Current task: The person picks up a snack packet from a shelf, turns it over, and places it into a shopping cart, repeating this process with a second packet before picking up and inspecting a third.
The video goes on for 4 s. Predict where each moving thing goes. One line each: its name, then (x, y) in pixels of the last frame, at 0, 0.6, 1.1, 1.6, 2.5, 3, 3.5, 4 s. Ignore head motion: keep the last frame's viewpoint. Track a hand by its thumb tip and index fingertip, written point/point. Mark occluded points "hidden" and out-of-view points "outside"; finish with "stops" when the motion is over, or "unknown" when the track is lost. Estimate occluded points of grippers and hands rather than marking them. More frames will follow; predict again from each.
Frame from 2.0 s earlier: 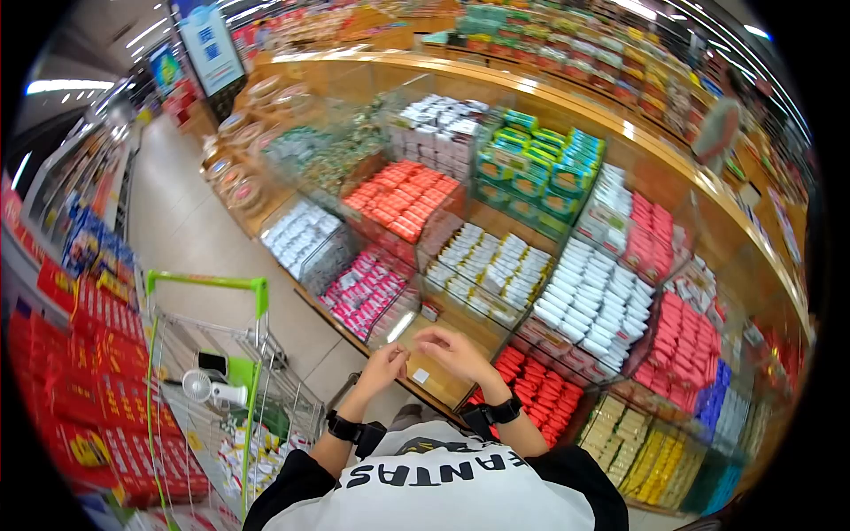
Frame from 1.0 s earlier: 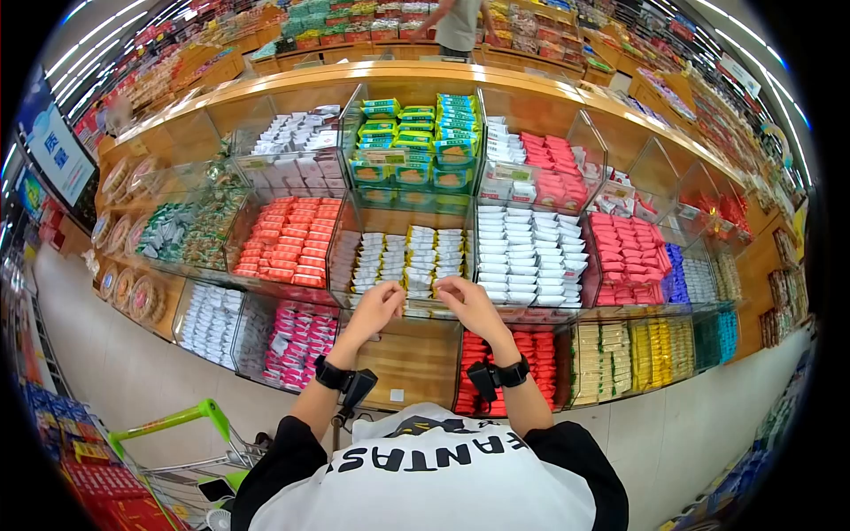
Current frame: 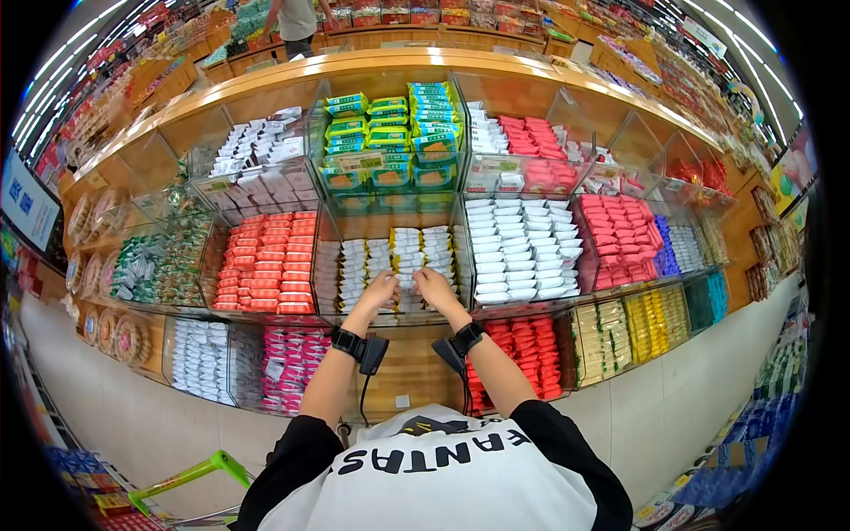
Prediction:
left hand: (398, 275)/(396, 270) (403, 280)/(397, 272) (399, 280)/(395, 271) (400, 278)/(401, 274) (404, 277)/(406, 281) (405, 278)/(407, 274) (401, 285)/(402, 278) (401, 301)/(397, 277)

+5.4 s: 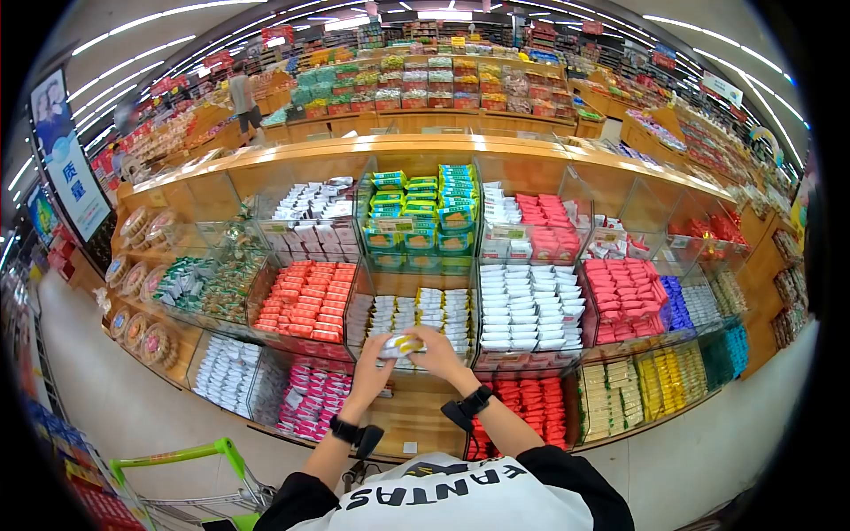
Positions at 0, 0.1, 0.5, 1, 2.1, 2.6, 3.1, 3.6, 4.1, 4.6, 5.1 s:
bunch of white and yellow snack packets: (401, 346) (390, 365) (363, 418) (363, 488) outside outside outside outside outside outside outside
left hand: (393, 356)/(390, 335) (383, 378)/(376, 358) (357, 434)/(351, 417) (366, 503)/(352, 488) outside outside outside outside outside outside outside
right hand: (409, 351)/(407, 330) (401, 372)/(400, 349) (372, 432)/(366, 409) (376, 495)/(359, 477) outside outside outside outside outside outside outside

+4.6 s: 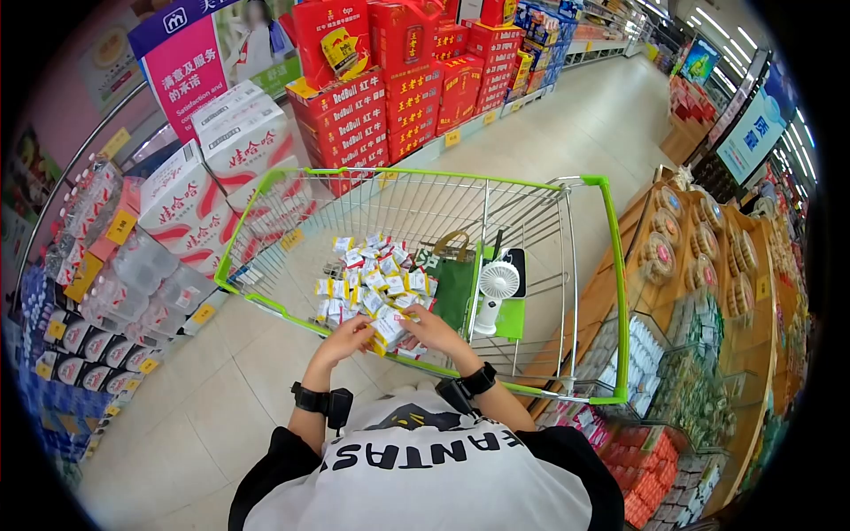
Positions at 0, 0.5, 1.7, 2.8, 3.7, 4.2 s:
bunch of white and yellow snack packets: (388, 325) (380, 290) hidden hidden hidden hidden
left hand: (373, 326)/(375, 321) (365, 286)/(368, 283) (377, 315)/(384, 309) (480, 335)/(484, 340) (515, 424)/(517, 428) (524, 497)/(524, 499)
right hand: (399, 318)/(402, 311) (390, 286)/(395, 279) (396, 327)/(394, 318) (463, 376)/(461, 363) (489, 448)/(491, 436) (495, 510)/(497, 497)

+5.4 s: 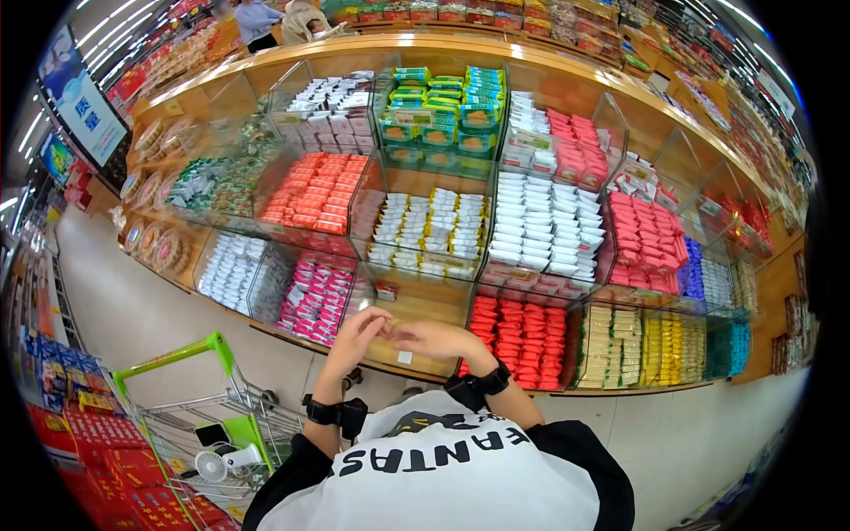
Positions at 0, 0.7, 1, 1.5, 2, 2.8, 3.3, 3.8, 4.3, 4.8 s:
left hand: (380, 317)/(389, 315) (388, 251)/(395, 252) (411, 213)/(419, 216) (423, 210)/(428, 214) (425, 223)/(428, 222) (438, 211)/(435, 214) (442, 214)/(440, 225) (436, 215)/(439, 226) (442, 217)/(443, 209) (417, 231)/(405, 195)
right hand: (397, 343)/(393, 335) (416, 275)/(416, 267) (438, 217)/(436, 215) (443, 215)/(441, 217) (446, 215)/(446, 218) (448, 211)/(446, 218) (449, 213)/(447, 219) (444, 218)/(448, 218) (435, 231)/(443, 210) (426, 219)/(444, 201)

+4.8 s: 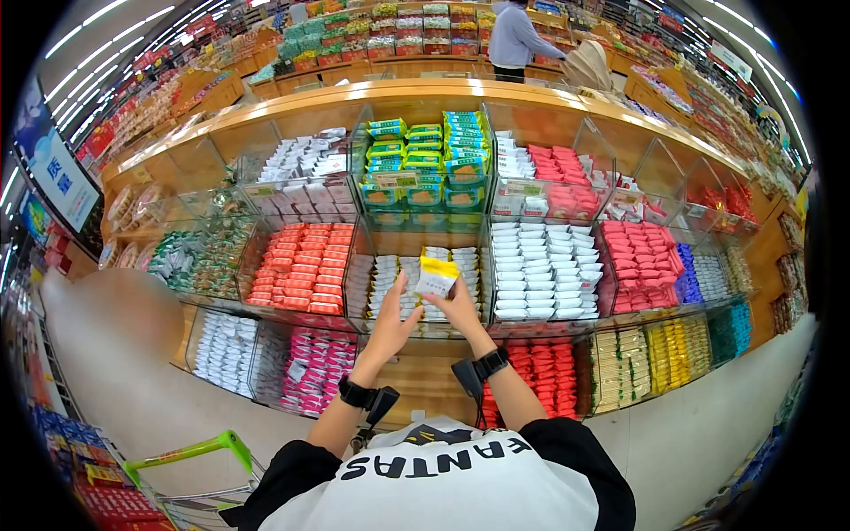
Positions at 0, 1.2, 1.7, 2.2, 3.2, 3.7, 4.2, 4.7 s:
white and yellow snack packet: (436, 276) (439, 389) (404, 437) (385, 457) outside outside outside outside
left hand: (420, 306)/(402, 271) (425, 400)/(418, 373) (392, 447)/(384, 438) (373, 467)/(365, 457) outside outside outside outside
right hand: (426, 291)/(441, 267) (449, 394)/(448, 364) (412, 434)/(397, 412) (392, 457)/(373, 433) outside outside outside outside

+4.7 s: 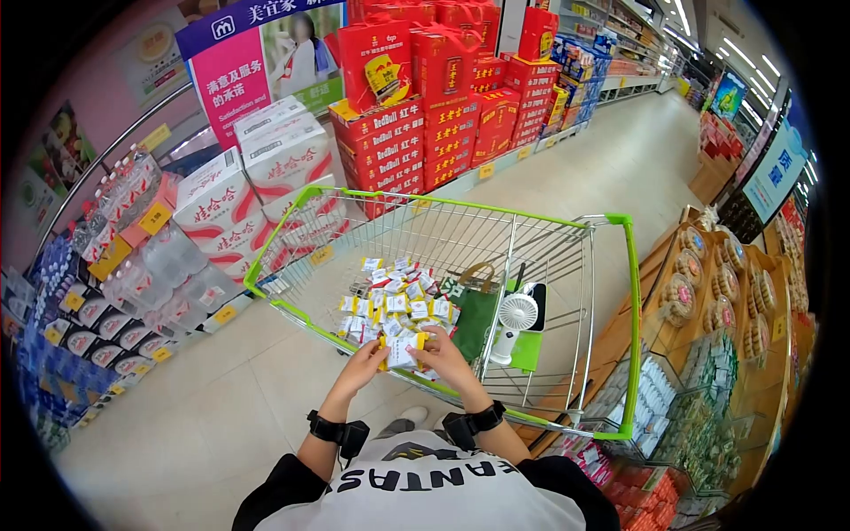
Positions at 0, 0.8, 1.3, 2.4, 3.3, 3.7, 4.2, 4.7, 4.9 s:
left hand: (387, 344)/(388, 347) (385, 337)/(383, 338) (363, 313)/(361, 307) (402, 324)/(408, 321) (478, 357)/(487, 353) (508, 412)/(520, 409) (511, 487)/(523, 487) outside outside
right hand: (409, 348)/(420, 329) (404, 337)/(414, 331) (400, 331)/(406, 313) (411, 344)/(409, 332) (460, 380)/(460, 368) (480, 429)/(481, 415) (480, 493)/(483, 480) outside outside

